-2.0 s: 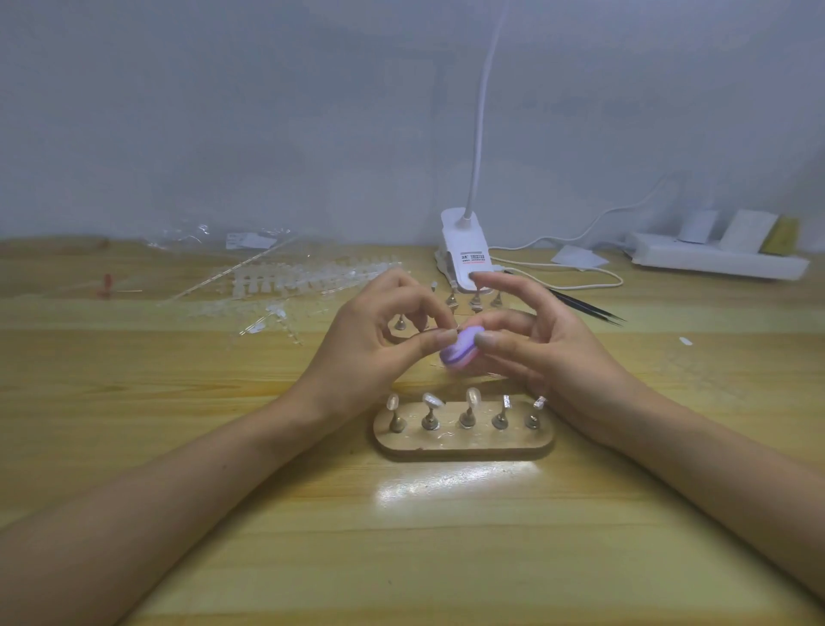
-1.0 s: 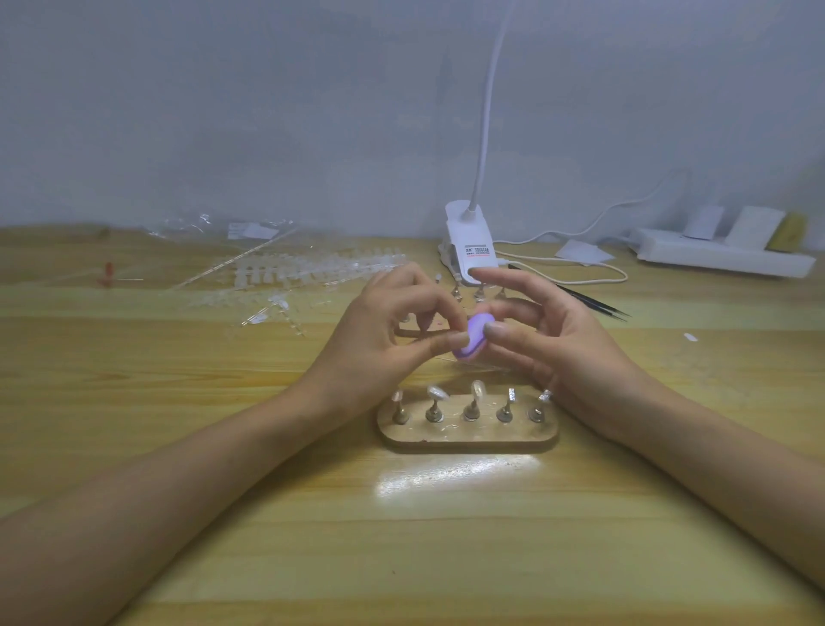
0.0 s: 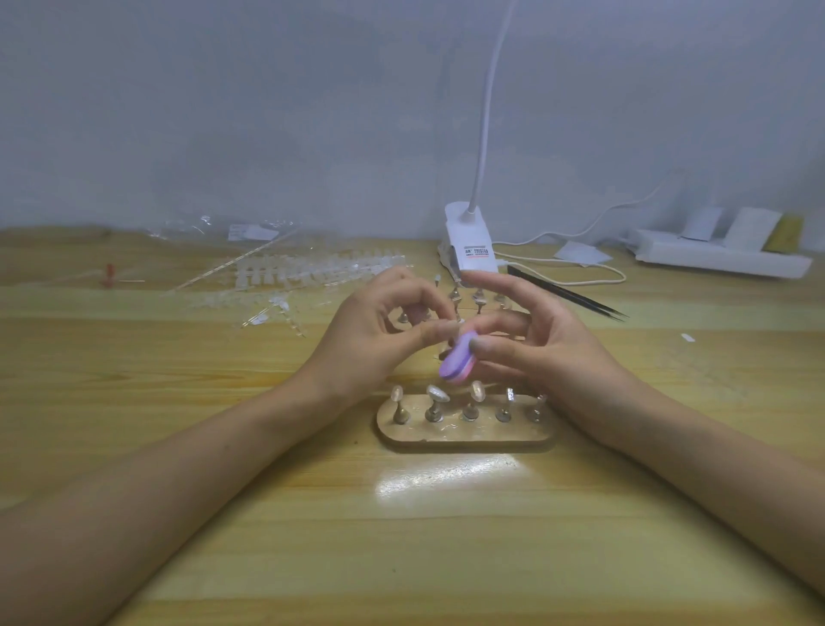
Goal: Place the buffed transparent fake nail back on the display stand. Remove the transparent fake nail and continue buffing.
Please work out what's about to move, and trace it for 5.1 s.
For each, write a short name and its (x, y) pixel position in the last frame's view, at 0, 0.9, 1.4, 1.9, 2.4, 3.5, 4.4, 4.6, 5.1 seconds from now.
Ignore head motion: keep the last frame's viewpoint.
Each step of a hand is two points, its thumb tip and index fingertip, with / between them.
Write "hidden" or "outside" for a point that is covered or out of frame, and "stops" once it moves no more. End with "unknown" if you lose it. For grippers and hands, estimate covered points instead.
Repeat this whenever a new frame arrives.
purple and pink nail buffer: (459, 358) (496, 364) (496, 364) (496, 364) (496, 364) (484, 357) (503, 324) stops
transparent fake nail: (462, 324) (519, 268) (538, 360) (506, 400) stops
left hand: (465, 323)/(456, 326) (517, 267)/(509, 291) (549, 402)/(529, 317) (566, 424)/(536, 325) (550, 408)/(528, 317) (432, 361)/(447, 338) (445, 364)/(447, 337) (446, 365)/(449, 338) (445, 356)/(446, 351)
right hand: (477, 340)/(467, 276) (502, 307)/(502, 268) (534, 376)/(537, 357) (507, 412)/(514, 396) (502, 406)/(509, 398) (484, 366)/(470, 338) (506, 335)/(502, 328) (506, 340)/(503, 330) (510, 333)/(497, 332)

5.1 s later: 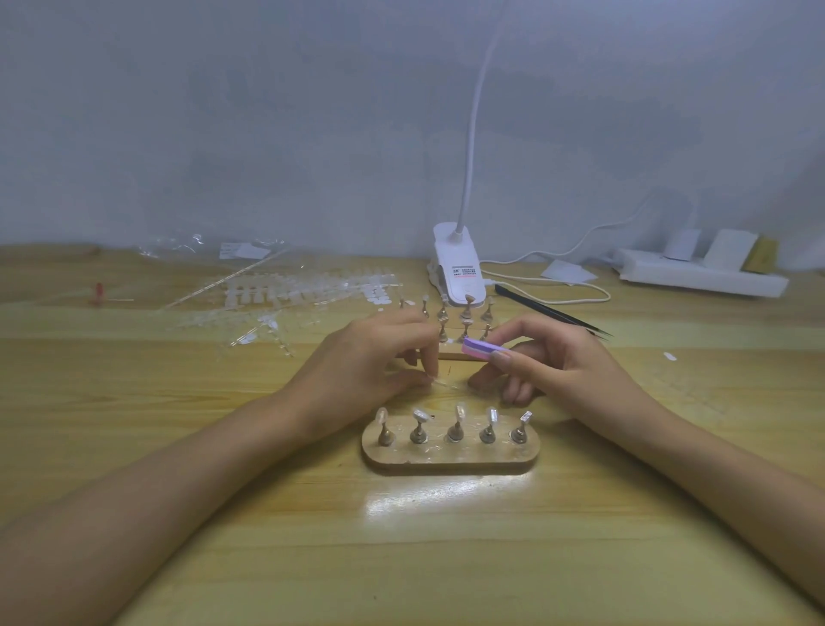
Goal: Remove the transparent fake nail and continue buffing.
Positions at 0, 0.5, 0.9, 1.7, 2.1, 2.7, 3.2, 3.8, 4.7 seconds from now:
purple and pink nail buffer: (483, 350) (492, 334) (502, 323) (285, 276) (401, 295) (488, 371) (478, 369) (484, 364) (479, 369)
transparent fake nail: (440, 382) (446, 353) (450, 349) (247, 113) (396, 237) (470, 361) stops
left hand: (431, 376)/(431, 371) (437, 353)/(430, 355) (449, 355)/(438, 361) (247, 115)/(228, 132) (393, 235)/(385, 239) (467, 367)/(463, 360) (460, 365)/(451, 360) (466, 362)/(460, 358) (467, 359)/(461, 356)
right hand: (494, 354)/(483, 352) (500, 338)/(491, 336) (510, 328)/(497, 322) (308, 276)/(312, 283) (414, 305)/(408, 292) (480, 370)/(474, 357) (480, 358)/(480, 355) (483, 345)/(490, 350) (477, 358)/(488, 356)

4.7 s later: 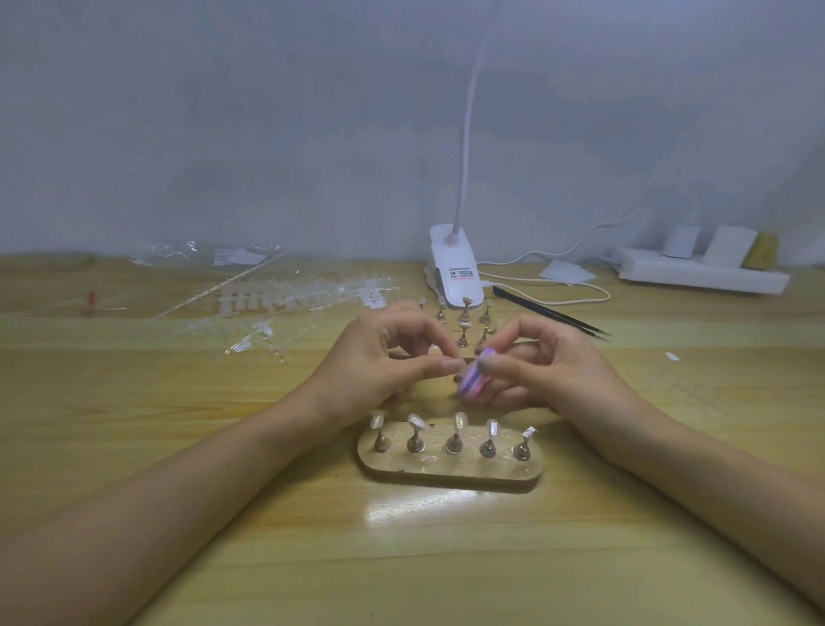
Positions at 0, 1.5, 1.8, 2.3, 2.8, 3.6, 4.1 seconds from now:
purple and pink nail buffer: (476, 374) (478, 365) (480, 367) (465, 386) (479, 362) (465, 392) (478, 361)
right hand: (475, 363)/(486, 360) (481, 352)/(486, 353) (481, 351)/(488, 353) (472, 363)/(480, 360) (486, 349)/(485, 350) (475, 372)/(476, 363) (485, 355)/(486, 348)

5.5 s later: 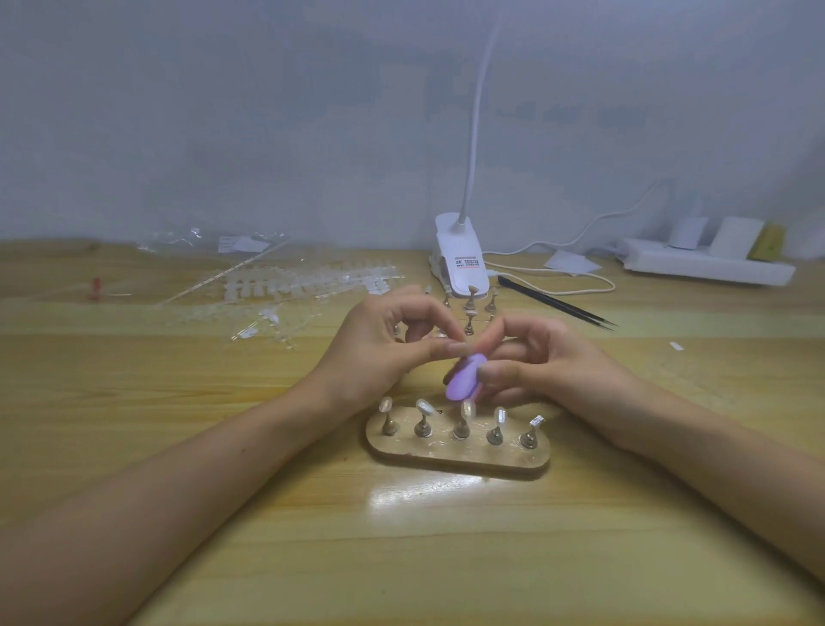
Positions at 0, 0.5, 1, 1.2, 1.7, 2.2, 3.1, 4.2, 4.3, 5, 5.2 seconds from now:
purple and pink nail buffer: (465, 378) (479, 348) (470, 361) (470, 362) (470, 365) (477, 348) (479, 349) (470, 359) stops

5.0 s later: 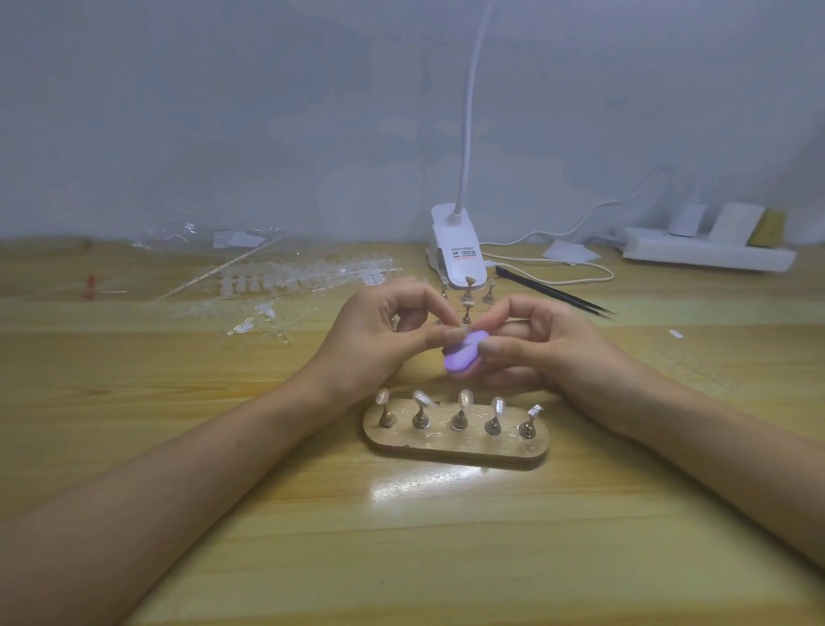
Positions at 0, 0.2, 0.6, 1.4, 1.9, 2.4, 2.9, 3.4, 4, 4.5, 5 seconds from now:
purple and pink nail buffer: (465, 354) (468, 349) (468, 348) (467, 365) (478, 337) (468, 365) (471, 342) (478, 335) (472, 337) (480, 329) (468, 348)
right hand: (475, 341)/(475, 332) (477, 341)/(476, 331) (476, 339)/(473, 333) (475, 334)/(476, 337) (478, 323)/(477, 331) (474, 338)/(481, 335) (480, 328)/(485, 326) (487, 324)/(492, 323) (482, 327)/(491, 324) (494, 317)/(501, 315) (481, 336)/(489, 328)

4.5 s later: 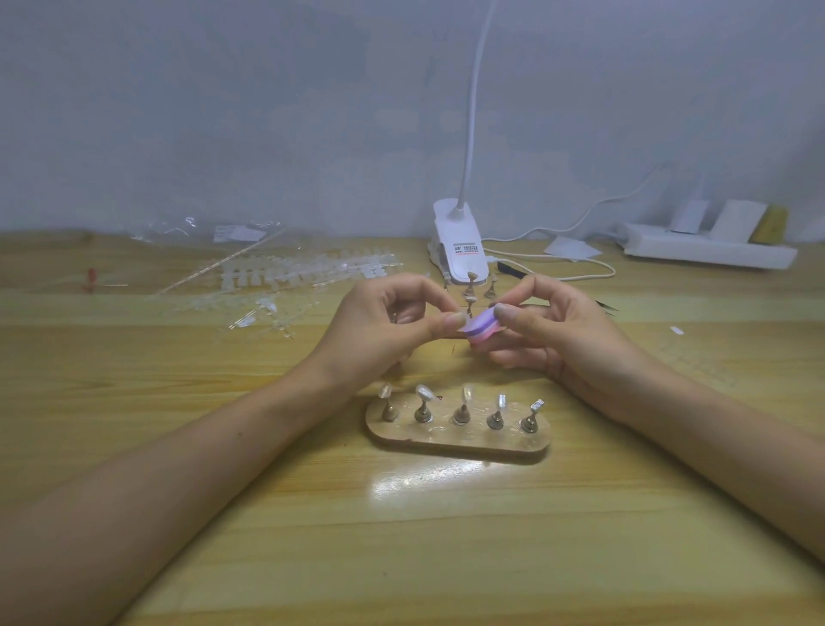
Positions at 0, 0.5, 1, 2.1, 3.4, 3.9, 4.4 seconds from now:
purple and pink nail buffer: (482, 324) (470, 342) (468, 355) (469, 342) (480, 323) (475, 335) (477, 328)
right hand: (496, 311)/(503, 310) (483, 331)/(492, 323) (478, 333)/(486, 328) (482, 325)/(488, 322) (492, 313)/(498, 309) stops

